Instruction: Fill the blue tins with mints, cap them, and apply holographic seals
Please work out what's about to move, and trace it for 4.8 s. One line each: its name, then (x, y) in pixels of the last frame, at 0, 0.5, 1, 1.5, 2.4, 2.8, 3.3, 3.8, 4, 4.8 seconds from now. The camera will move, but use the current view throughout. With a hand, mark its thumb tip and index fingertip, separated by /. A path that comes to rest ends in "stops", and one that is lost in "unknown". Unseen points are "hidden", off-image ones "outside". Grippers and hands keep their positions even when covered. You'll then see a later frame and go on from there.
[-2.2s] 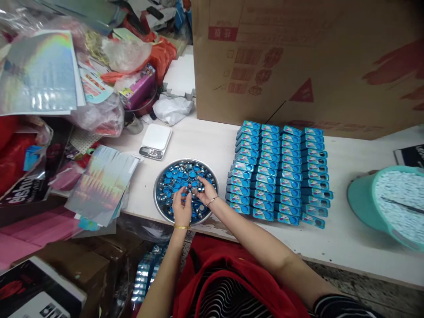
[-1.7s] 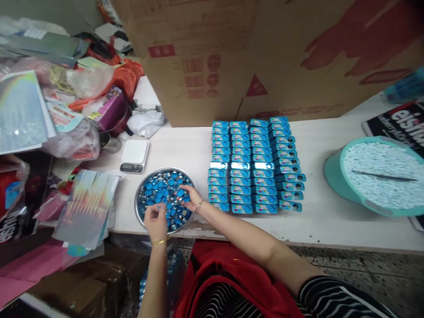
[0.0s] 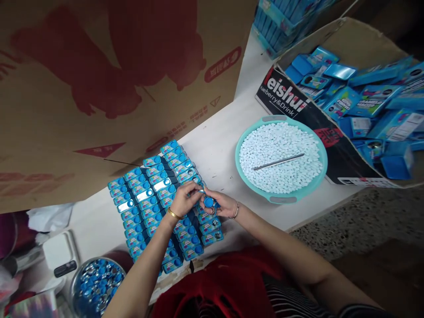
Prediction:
handful of blue caps: (211, 203) (213, 191) (213, 197) (217, 195) (216, 209) (216, 201) (219, 200) (219, 210) (220, 217) (229, 217)
left hand: (202, 191)/(201, 193) (191, 172)/(185, 177) (206, 190)/(204, 190) (196, 178)/(191, 181) (212, 200)/(208, 201) (212, 192)/(208, 194) (201, 184)/(198, 186) (204, 187)/(200, 188) (215, 207)/(213, 205) (211, 197)/(206, 196)
right hand: (202, 186)/(203, 199) (209, 181)/(209, 185) (208, 182)/(209, 188) (213, 184)/(213, 188) (209, 195)/(207, 188) (212, 185)/(213, 187) (217, 185)/(217, 191) (215, 191)/(218, 195) (214, 198)/(217, 202) (222, 200)/(220, 200)

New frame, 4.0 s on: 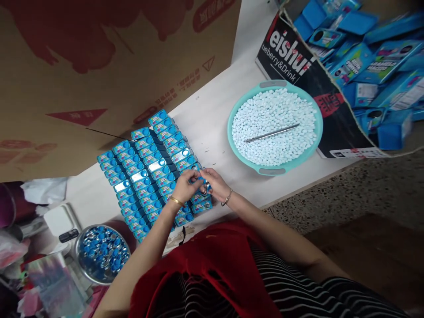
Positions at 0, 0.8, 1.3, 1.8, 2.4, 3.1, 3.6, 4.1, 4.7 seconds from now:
handful of blue caps: (206, 187) (214, 187) (222, 195) (224, 193) (219, 203) (226, 202) (217, 196) (220, 200) (224, 205)
left hand: (202, 179)/(200, 177) (199, 170)/(195, 170) (203, 179)/(200, 180) (203, 172)/(195, 173) (217, 200)/(215, 201) (202, 184)/(201, 181) (206, 182)/(197, 184) (212, 204)/(211, 206) (208, 191)/(200, 194)
right hand: (200, 169)/(204, 174) (208, 171)/(207, 172) (216, 179)/(211, 183) (218, 177)/(215, 182) (214, 183)/(210, 187) (217, 191)/(215, 194) (215, 190)/(215, 186) unknown

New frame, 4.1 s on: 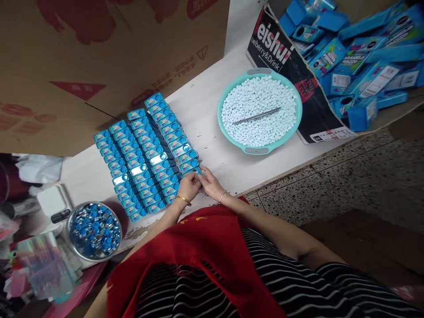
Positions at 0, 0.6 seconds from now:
left hand: (199, 180)/(197, 181) (196, 171)/(189, 174)

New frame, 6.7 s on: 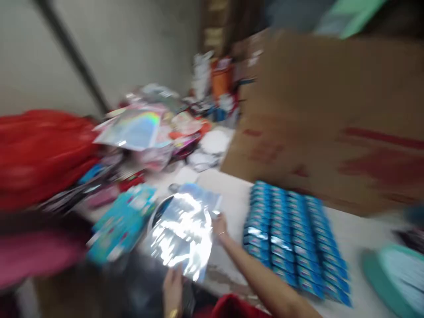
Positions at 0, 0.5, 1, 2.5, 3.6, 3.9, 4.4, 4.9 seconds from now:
holographic seal sheet: (184, 231) (178, 228) (171, 225) (203, 234) (389, 258) (356, 242) (320, 235) (306, 222)

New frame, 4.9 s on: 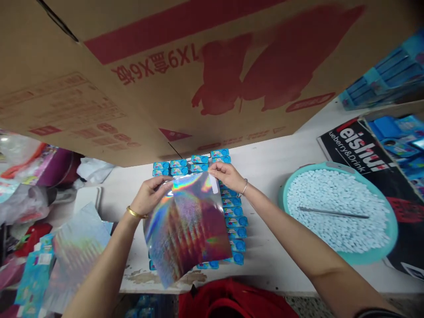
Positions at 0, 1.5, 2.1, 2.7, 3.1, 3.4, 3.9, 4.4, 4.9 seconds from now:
holographic seal sheet: (187, 225) (204, 231) (202, 228) (203, 228) (202, 222) stops
holographic seal strip: hidden hidden hidden (216, 197) (219, 172) (226, 153) (224, 148) (223, 149) (221, 150)
left hand: (174, 186)/(174, 181) (179, 195)/(178, 200) (212, 184)/(215, 183) (212, 199)/(209, 200) (214, 171)/(208, 174) (219, 153)/(217, 157) (219, 148)/(218, 151) (216, 158)/(222, 150) (211, 179)/(208, 175)
right hand: (209, 172)/(212, 174) (219, 180)/(223, 186) (215, 178)/(219, 186) (217, 178)/(218, 184) (230, 170)/(225, 178) (233, 149)/(236, 156) (231, 146)/(233, 151) (233, 158)/(226, 148) (224, 168)/(220, 166)

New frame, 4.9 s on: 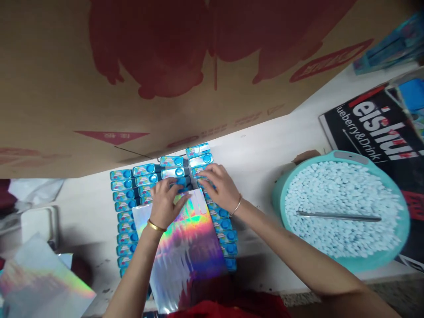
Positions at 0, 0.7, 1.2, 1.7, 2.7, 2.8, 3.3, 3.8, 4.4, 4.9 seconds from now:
holographic seal strip: hidden hidden hidden (189, 209) (203, 158) (203, 158) (204, 160) (201, 162) stops
left hand: (187, 193)/(183, 186) (184, 198)/(187, 194) (189, 212)/(192, 205) (178, 208)/(173, 210) (199, 159)/(196, 161) (199, 159)/(194, 158) (193, 172)/(201, 160) (181, 202)/(176, 195) (179, 215)/(184, 209) (165, 225)/(159, 228)
right hand: (202, 178)/(197, 174) (190, 193)/(192, 194) (192, 194)/(193, 194) (202, 206)/(195, 202) (215, 156)/(216, 162) (217, 158)/(214, 155) (223, 170)/(212, 159) (185, 200)/(184, 196) (183, 199)/(187, 197) (194, 214)/(188, 212)

